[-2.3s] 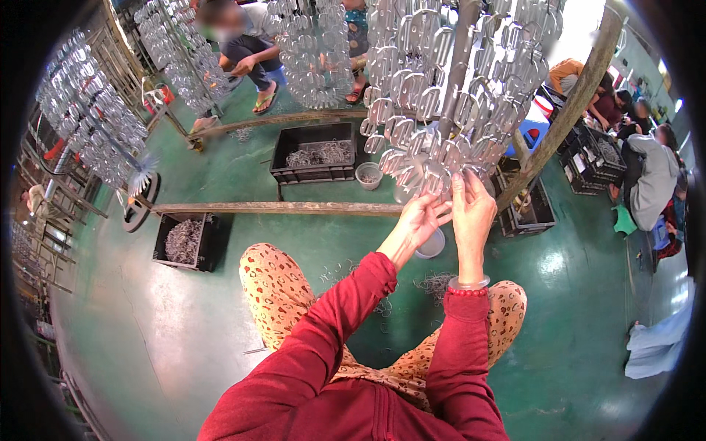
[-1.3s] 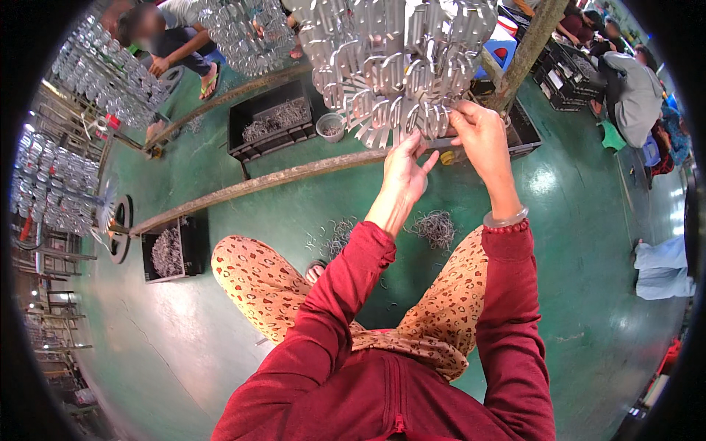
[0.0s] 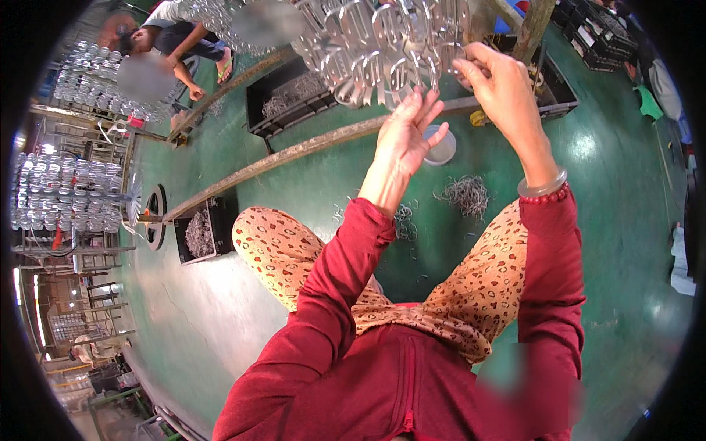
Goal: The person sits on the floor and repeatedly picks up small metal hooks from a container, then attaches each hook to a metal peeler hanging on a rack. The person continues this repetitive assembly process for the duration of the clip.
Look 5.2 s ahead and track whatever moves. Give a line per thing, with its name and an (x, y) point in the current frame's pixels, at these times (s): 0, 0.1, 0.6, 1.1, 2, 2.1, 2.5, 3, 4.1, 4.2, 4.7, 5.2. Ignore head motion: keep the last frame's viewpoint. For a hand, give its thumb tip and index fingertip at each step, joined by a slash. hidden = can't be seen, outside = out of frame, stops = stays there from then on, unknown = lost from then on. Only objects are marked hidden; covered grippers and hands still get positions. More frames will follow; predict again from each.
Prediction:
hanging rack of metal peelers: (381, 42) (369, 89) (337, 6) stops
tangled bunch of metal hooks: (467, 195) (467, 195) (467, 195) (467, 195) (484, 203) (484, 202) (480, 211) stops
chain of linked metal peelers: (458, 44) hidden hidden hidden hidden hidden hidden hidden (504, 13) (502, 8) outside outside
small metal hook: hidden hidden hidden hidden hidden hidden hidden (468, 171) (481, 111) (474, 110) hidden hidden
left hand: (413, 93)/(419, 89) (404, 96)/(413, 88) (427, 186)/(425, 184) (445, 204)/(445, 199) (482, 215)/(485, 210) (478, 219)/(484, 210) (462, 167)/(459, 164) (463, 175)/(463, 173) (476, 117)/(482, 119) (471, 113)/(479, 115) (384, 98)/(395, 87) (384, 74)/(392, 75)
right hand: (457, 60)/(465, 61) (455, 64)/(464, 65) (465, 64)/(466, 60) (487, 85)/(489, 85) (487, 93)/(489, 95) (483, 93)/(486, 95) (481, 85)/(485, 89) (485, 68)/(490, 74) (483, 98)/(481, 94) (476, 102)/(483, 99) (451, 62)/(450, 44) (416, 45)/(421, 41)

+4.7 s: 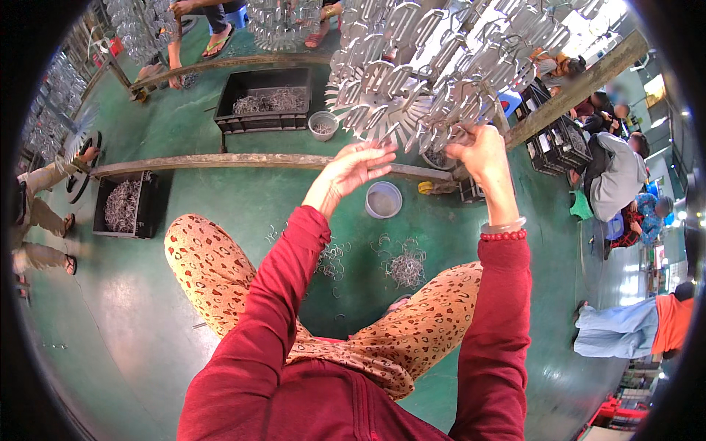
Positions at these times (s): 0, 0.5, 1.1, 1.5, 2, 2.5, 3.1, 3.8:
hanging rack of metal peelers: (430, 66) (430, 66) (409, 73) (420, 64) (431, 51) (435, 52) (465, 59) (436, 92)
chain of linked metal peelers: (485, 99) (471, 80) (495, 86) (511, 94) (505, 96) (490, 96) hidden hidden
left hand: (376, 150)/(386, 143) (384, 129)/(389, 131) (397, 136)/(401, 138) (408, 145)/(413, 147) (406, 146)/(414, 148) (399, 144)/(409, 148) (405, 147)/(409, 147) (401, 144)/(404, 145)
right hand: (450, 147)/(454, 131) (433, 123)/(436, 120) (444, 125)/(446, 120) (455, 141)/(457, 128) (447, 138)/(451, 130) (448, 147)/(452, 126) (458, 154)/(456, 145) (448, 149)/(449, 149)

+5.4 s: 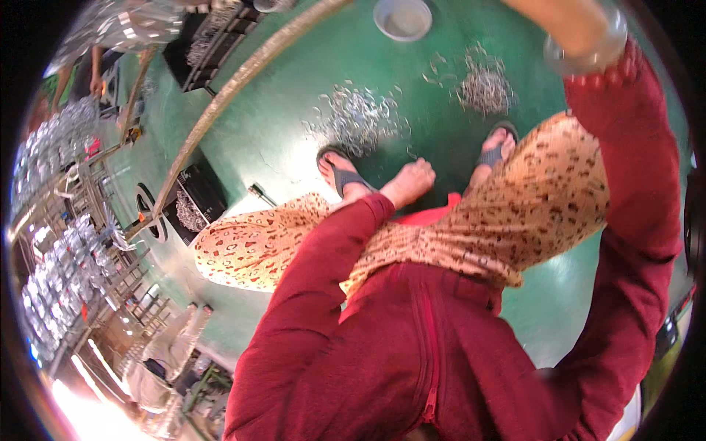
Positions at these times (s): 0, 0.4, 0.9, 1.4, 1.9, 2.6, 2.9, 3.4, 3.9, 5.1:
small metal hook: (426, 163) (429, 113) outside outside outside hidden hidden hidden hidden hidden
left hand: (425, 182)/(424, 179) (429, 126)/(429, 116) outside outside outside outside outside outside outside outside

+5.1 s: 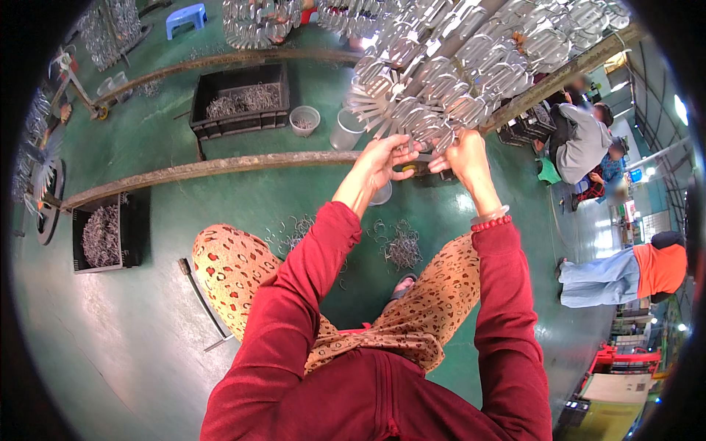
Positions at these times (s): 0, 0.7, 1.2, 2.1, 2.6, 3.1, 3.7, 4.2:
hanging rack of metal peelers: (463, 66) (452, 52) (456, 36) (425, 36) (418, 28) (426, 14) (433, 59) (448, 55)
chain of linked metal peelers: (491, 97) (472, 91) hidden hidden hidden hidden hidden hidden
chain of linked metal peelers: hidden hidden hidden hidden hidden hidden (454, 103) (486, 106)
left hand: (406, 138)/(409, 142) (401, 138)/(407, 137) (390, 131)/(400, 132) (449, 180)/(445, 167) (428, 130)/(410, 104) (399, 119)/(392, 113) (427, 143)/(421, 148) (427, 152)/(415, 151)
right hand: (444, 147)/(438, 139) (443, 148)/(445, 140) (417, 136)/(418, 135) (447, 155)/(446, 147) (445, 161)/(444, 155) (441, 162)/(437, 154) (436, 149)/(438, 138) (456, 162)/(455, 154)

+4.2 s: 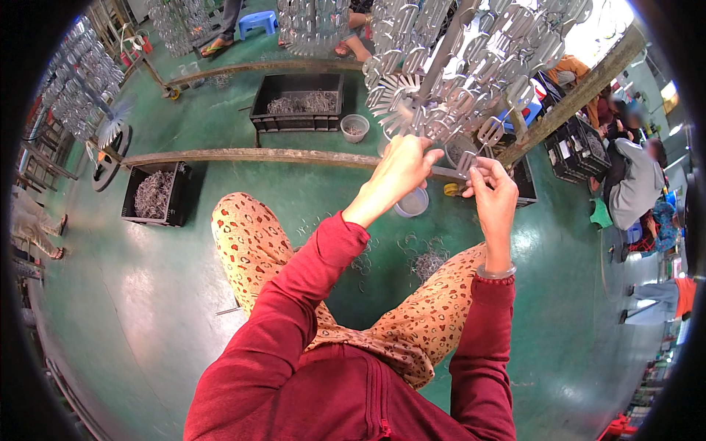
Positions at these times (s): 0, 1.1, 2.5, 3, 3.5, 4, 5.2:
hanging rack of metal peelers: (463, 61) (429, 74) hidden (431, 66) stops
chain of linked metal peelers: (505, 112) (485, 92) hidden (446, 126) (480, 119) (522, 125) (509, 117)
small metal hook: hidden hidden (392, 244) (403, 234) (451, 167) (466, 178) hidden
left hand: (440, 155)/(432, 155) (417, 132)/(413, 132) (389, 247)/(391, 244) (401, 242)/(402, 239) (445, 163)/(452, 165) (461, 172)/(467, 172) (433, 179)/(440, 180)
right hand: (472, 169)/(473, 162) (444, 132)/(450, 129) (435, 147)/(434, 139) (437, 147)/(439, 131) (457, 161)/(457, 158) (477, 176)/(479, 169) (459, 171)/(464, 174)

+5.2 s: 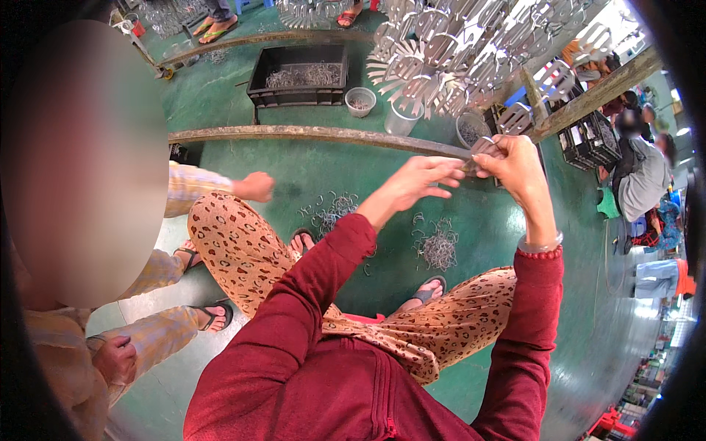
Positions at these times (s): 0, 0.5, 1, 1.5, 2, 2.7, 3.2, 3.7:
hanging rack of metal peelers: (463, 50) (463, 50) (445, 17) (454, 27) (449, 37) (496, 20) (569, 19) (544, 21)
chain of linked metal peelers: (535, 101) (498, 69) (510, 75) (532, 85) (524, 86) (522, 93) hidden hidden
left hand: (448, 163)/(455, 163) (411, 94)/(422, 106) (430, 109)/(436, 116) (443, 121)/(447, 126) (442, 123)/(447, 128) (442, 130)/(446, 130) stops
right hand: (478, 157)/(482, 159) (455, 122)/(459, 120) (457, 126)/(462, 125) (470, 134)/(469, 128) (469, 133)/(471, 130) (479, 148)/(484, 134) (477, 134)/(483, 117) (467, 130)/(482, 111)

